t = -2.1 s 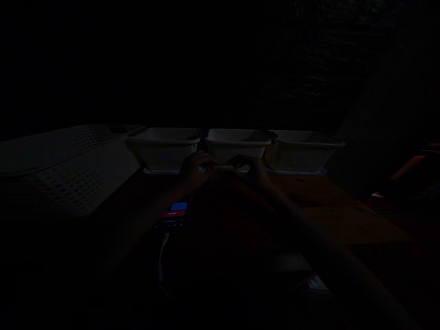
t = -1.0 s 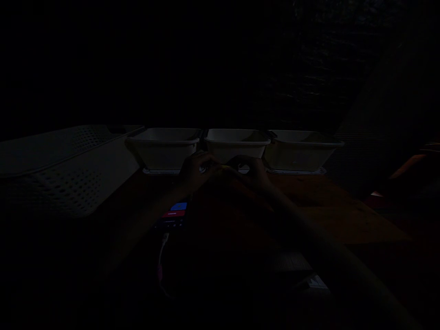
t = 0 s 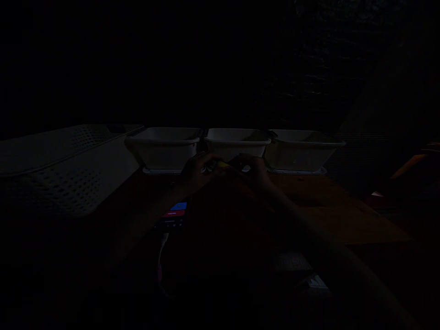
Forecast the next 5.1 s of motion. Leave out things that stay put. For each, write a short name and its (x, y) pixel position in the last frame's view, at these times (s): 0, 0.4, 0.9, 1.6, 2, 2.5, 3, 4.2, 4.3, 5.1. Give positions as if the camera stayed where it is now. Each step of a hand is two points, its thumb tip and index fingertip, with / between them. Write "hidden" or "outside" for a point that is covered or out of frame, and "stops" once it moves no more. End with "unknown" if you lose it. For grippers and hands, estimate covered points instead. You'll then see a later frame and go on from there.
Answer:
yellow and dark folded cloth: (222, 168) (222, 170) (222, 171) (222, 171) (222, 171) (223, 171) (222, 173) (219, 181) stops
left hand: (223, 169)/(223, 160) (222, 167)/(220, 165) (224, 169)/(222, 169) (222, 165)/(222, 161) (222, 167)/(222, 165) (224, 169)/(224, 162) (219, 167)/(220, 167) (224, 171)/(226, 168) (226, 171)/(226, 168) (218, 170)/(221, 171)
right hand: (228, 172)/(229, 168) (226, 174)/(226, 168) (225, 174)/(228, 171) (227, 168)/(228, 168) (225, 172)/(227, 167) (229, 164)/(230, 164) (225, 168)/(227, 167) (226, 163)/(232, 169) (227, 162)/(233, 169) (224, 169)/(227, 171)

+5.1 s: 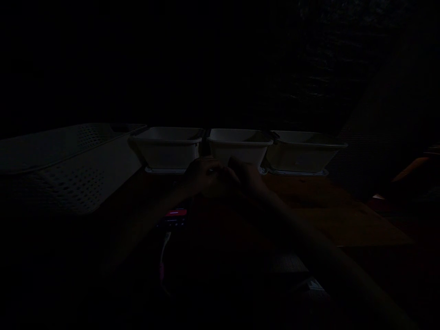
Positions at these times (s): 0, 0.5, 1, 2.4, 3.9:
yellow and dark folded cloth: (219, 182) (223, 174) (222, 175) (225, 163) (225, 171)
left hand: (220, 170)/(223, 171) (226, 165)/(223, 162) (224, 164)/(221, 164) (213, 152)/(213, 152) (223, 174)/(223, 158)
right hand: (226, 169)/(229, 172) (235, 157)/(240, 163) (235, 157)/(240, 162) (251, 145)/(234, 151) (229, 169)/(230, 150)

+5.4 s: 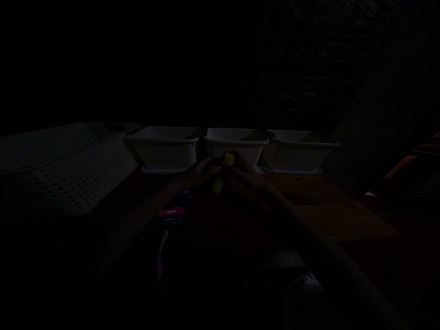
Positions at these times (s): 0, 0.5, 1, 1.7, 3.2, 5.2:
yellow and dark folded cloth: (223, 172) (221, 174) (222, 177) (228, 175) (218, 187) (218, 188)
left hand: (221, 168)/(225, 160) (219, 168)/(223, 151) (220, 166)/(223, 155) (224, 183)/(227, 152) (208, 194)/(220, 177) (217, 188)/(218, 187)
right hand: (226, 167)/(224, 153) (224, 165)/(222, 155) (224, 165)/(221, 157) (232, 157)/(226, 154) (235, 178)/(234, 179) (223, 182)/(222, 180)

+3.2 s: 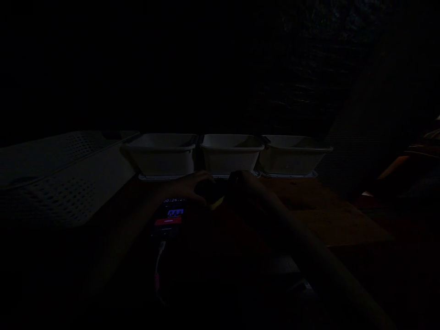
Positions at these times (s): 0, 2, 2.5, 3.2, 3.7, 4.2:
left hand: (206, 201)/(218, 183) (216, 194)/(216, 193) (216, 196)/(216, 194) (216, 193)/(217, 192) (212, 190)/(215, 190) (210, 193)/(212, 192)
right hand: (233, 184)/(232, 185) (221, 188)/(220, 186) unknown

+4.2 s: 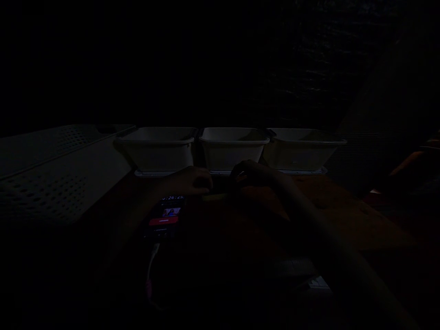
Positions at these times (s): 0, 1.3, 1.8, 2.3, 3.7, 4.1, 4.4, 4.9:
left hand: (209, 191)/(212, 189) (209, 194)/(210, 192) (210, 195)/(218, 186) (210, 194)/(216, 192) (210, 195)/(217, 189) (210, 194)/(219, 187) (210, 194)/(219, 186) (210, 194)/(220, 183)

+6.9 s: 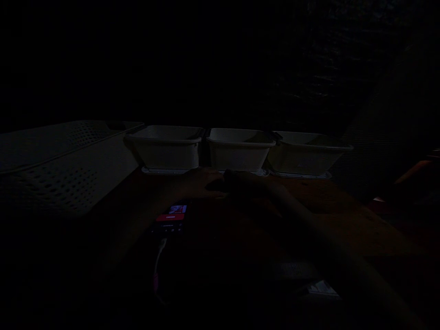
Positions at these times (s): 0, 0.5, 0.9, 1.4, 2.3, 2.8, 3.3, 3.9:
yellow and dark folded cloth: (221, 188) (223, 175) (222, 174) (221, 176) stops
left hand: (223, 194)/(225, 184) (216, 182)/(225, 168) (219, 182)/(221, 169) (220, 183)/(221, 171) (218, 183)/(221, 172) (220, 182)/(221, 174) stops
right hand: (230, 189)/(227, 184) (229, 178)/(226, 171) (232, 182)/(227, 173) (234, 181)/(227, 176) stops

